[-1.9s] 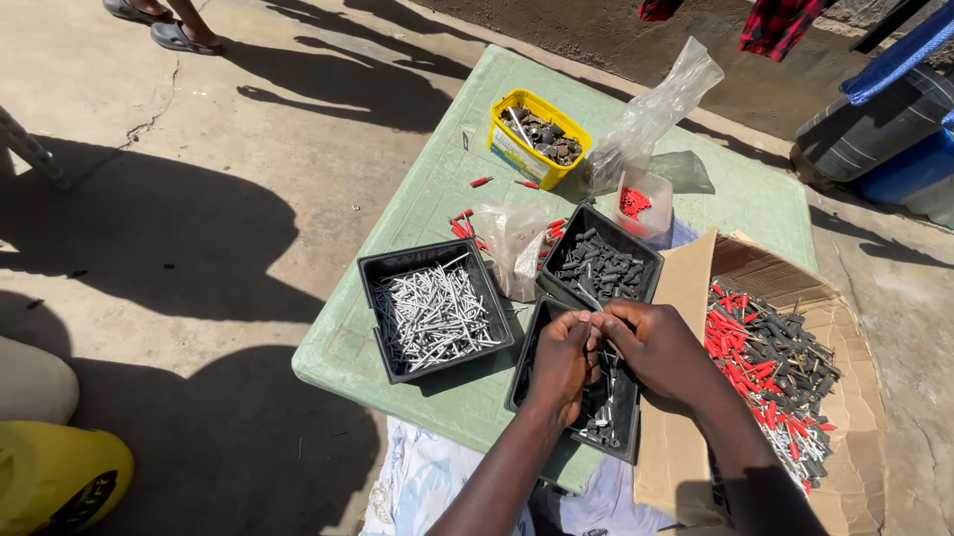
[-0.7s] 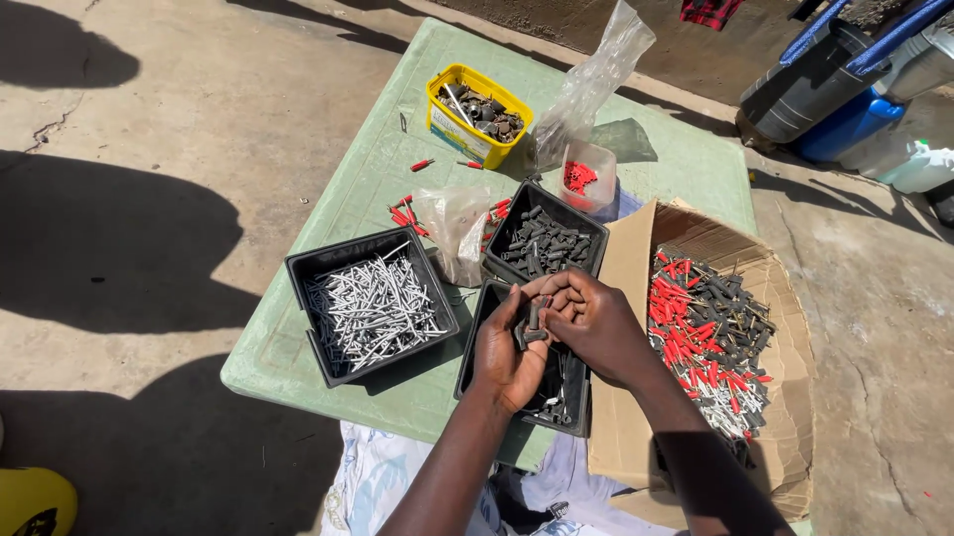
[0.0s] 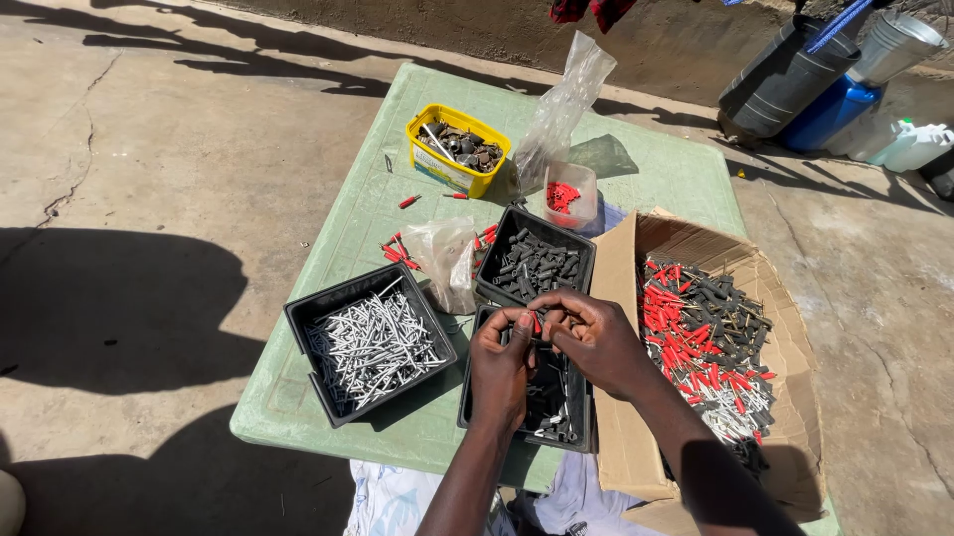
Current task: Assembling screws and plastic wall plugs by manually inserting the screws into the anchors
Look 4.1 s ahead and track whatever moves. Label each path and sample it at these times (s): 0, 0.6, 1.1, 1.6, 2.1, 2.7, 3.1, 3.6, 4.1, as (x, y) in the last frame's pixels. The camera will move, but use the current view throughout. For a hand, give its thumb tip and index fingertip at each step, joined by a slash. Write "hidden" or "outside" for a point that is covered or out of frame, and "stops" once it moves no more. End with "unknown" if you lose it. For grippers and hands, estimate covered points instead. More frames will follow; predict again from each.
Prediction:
red wall plug: (535, 323) (542, 321) (547, 319) (682, 271) hidden hidden hidden hidden hidden
black wall plug: hidden hidden hidden (529, 325) (550, 322) (513, 347) (535, 333) hidden hidden
black wall plug: hidden hidden hidden hidden hidden (499, 358) (499, 346) (500, 331) (510, 363)
left hand: (529, 311)/(540, 319) (530, 316)/(539, 330) (535, 312)/(545, 327) (517, 313)/(538, 314) (528, 315)/(541, 318) (504, 322)/(510, 284) (504, 314)/(517, 294) (511, 336)/(513, 296) (518, 336)/(517, 283)
right hand: (548, 324)/(532, 305) (538, 337)/(532, 312) (548, 327)/(545, 306) (690, 287)/(680, 266) (544, 328)/(535, 316) (522, 345)/(513, 332) (538, 336)/(532, 327) (572, 293)/(562, 279) (527, 343)/(519, 323)

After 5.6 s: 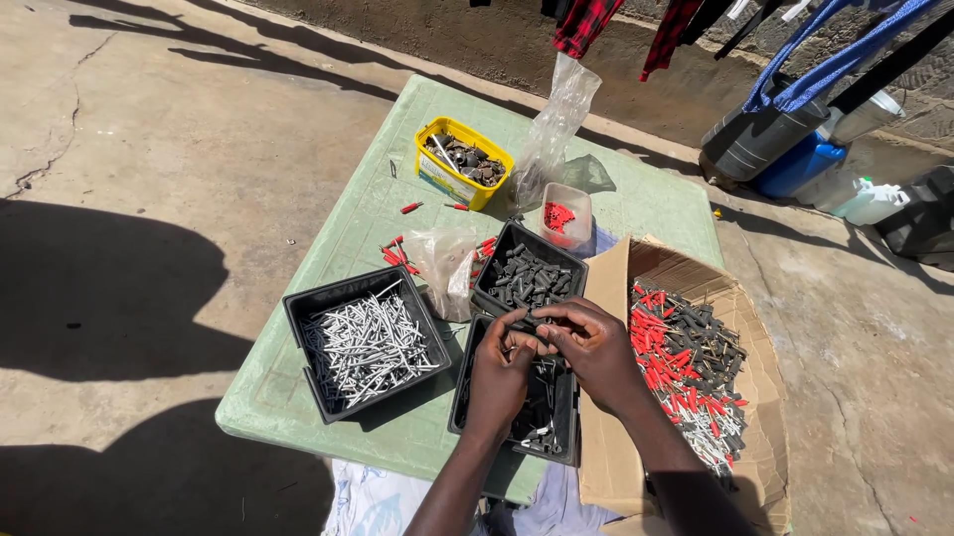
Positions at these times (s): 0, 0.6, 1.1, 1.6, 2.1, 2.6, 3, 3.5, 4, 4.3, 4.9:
black wall plug: (525, 326) (524, 346) (528, 351) hidden hidden hidden hidden hidden hidden hidden hidden
silver screw: hidden hidden hidden hidden hidden (549, 329) (564, 334) (556, 326) (548, 318) (542, 305) hidden
black wall plug with red tip: hidden hidden hidden hidden hidden hidden hidden (511, 328) (456, 310) (494, 321) (525, 329)
left hand: (531, 338)/(527, 309) (507, 321)/(537, 300) (516, 325)/(539, 301) (511, 319)/(515, 297) (522, 388)/(526, 368) (551, 346)/(558, 346) (553, 341)/(554, 379) (500, 316)/(512, 316) (444, 306)/(455, 301) (482, 314)/(496, 305) (525, 336)/(531, 326)
right hand: (542, 326)/(534, 310) (526, 350)/(515, 334) (532, 356)/(524, 343) (578, 292)/(580, 277) (575, 305)/(564, 302) (550, 326)/(549, 328) (576, 307)/(576, 311) (550, 320)/(541, 332) (559, 327)/(561, 358) (550, 319)/(532, 323) (499, 274)/(489, 275)

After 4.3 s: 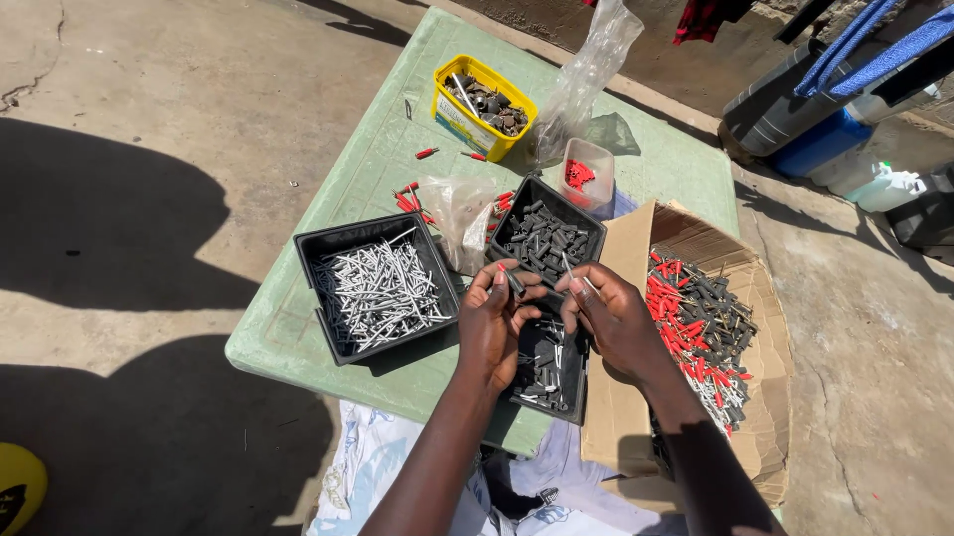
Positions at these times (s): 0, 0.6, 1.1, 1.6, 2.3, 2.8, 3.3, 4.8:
black wall plug with red tip: (513, 280) (545, 290) (573, 300) hidden hidden hidden hidden hidden
left hand: (502, 271)/(516, 264) (543, 297)/(550, 288) (559, 292)/(558, 287) (652, 287)/(649, 275) (515, 274)/(521, 276) (538, 370)/(549, 346) (562, 402)/(569, 374) (541, 297)/(553, 285)
right hand: (575, 281)/(555, 285) (528, 230)/(516, 231) (570, 314)/(563, 285) (563, 324)/(570, 317) (598, 269)/(607, 240) (605, 282)/(594, 275) (602, 282)/(588, 287) (592, 288)/(576, 292)

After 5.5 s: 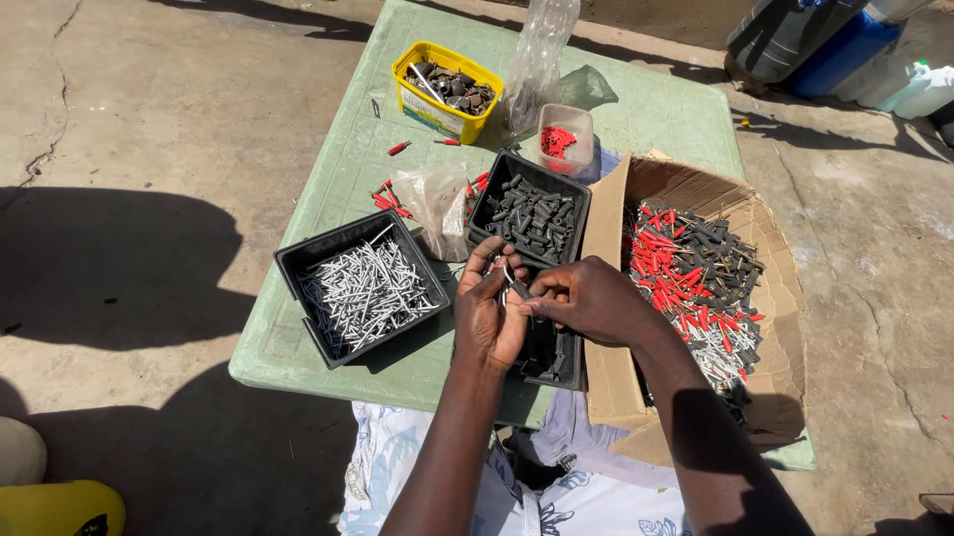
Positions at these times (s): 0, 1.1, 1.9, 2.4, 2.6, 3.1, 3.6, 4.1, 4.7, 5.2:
black wall plug: (520, 290) (484, 256) (530, 271) hidden hidden hidden hidden hidden hidden hidden
small bunch of silver screws: (504, 286) (485, 300) (490, 283) (500, 270) (507, 261) (522, 264) (538, 268) (541, 272) (561, 269) (568, 271)
left hand: (502, 260)/(500, 243) (470, 254)/(494, 247) (512, 262)/(522, 257) (508, 274)/(519, 246) (509, 264)/(519, 240) (506, 255)/(541, 248) (519, 263)/(537, 271) (527, 266)/(538, 274) (531, 273)/(533, 274) (537, 275)/(540, 280)
right hand: (531, 301)/(533, 306) (564, 262)/(554, 281) (547, 273)/(535, 251) (581, 233)/(574, 213) (562, 254)/(550, 240) (531, 284)/(521, 283) (548, 260)/(544, 259) (549, 272)/(547, 265) (548, 283)/(546, 269) (554, 286)/(555, 270)

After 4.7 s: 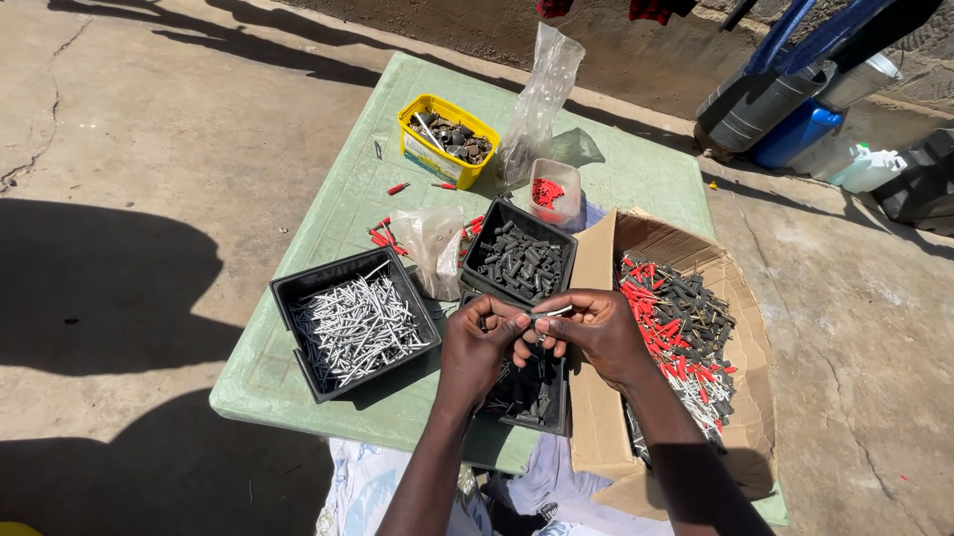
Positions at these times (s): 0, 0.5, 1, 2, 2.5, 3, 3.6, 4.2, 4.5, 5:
small bunch of silver screws: (552, 313) (558, 315) (515, 303) (493, 289) hidden hidden hidden hidden hidden hidden
left hand: (523, 315)/(524, 316) (529, 316)/(531, 322) (495, 305)/(496, 309) (479, 301)/(478, 297) (385, 281)/(382, 275) (495, 353)/(497, 338) (503, 330)/(511, 314) (515, 328)/(523, 318) (437, 291)/(443, 288) (537, 303)/(535, 290)
right hand: (539, 325)/(537, 312) (544, 328)/(546, 313) (570, 304)/(567, 291) (563, 286)/(552, 283) (562, 285)/(554, 287) (562, 285)/(551, 292) (531, 317)/(520, 308) (537, 315)/(534, 326) (555, 298)/(548, 304) (539, 308)/(533, 309)

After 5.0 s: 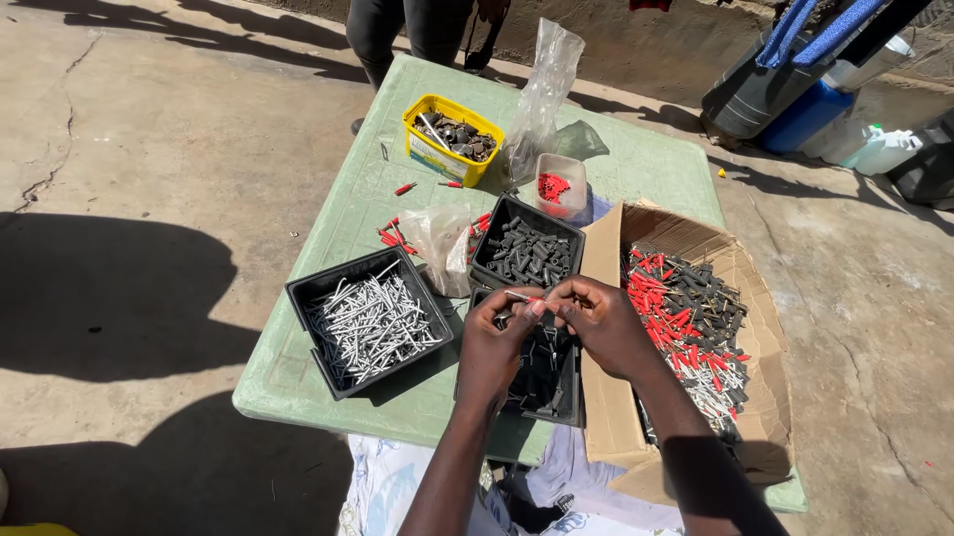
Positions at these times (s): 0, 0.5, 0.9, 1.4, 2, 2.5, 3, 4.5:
left hand: (548, 299)/(545, 286) (521, 287)/(540, 298) (540, 300)/(540, 301) (540, 299)/(537, 306) (537, 297)/(536, 306) (534, 294)/(533, 300) (532, 289)/(546, 299) (530, 290)/(543, 298)
right hand: (550, 303)/(544, 304) (547, 316)/(539, 320) (546, 309)/(541, 323) (546, 301)/(547, 322) (541, 300)/(543, 321) (538, 301)/(542, 320) (546, 304)/(544, 313) (540, 311)/(544, 325)

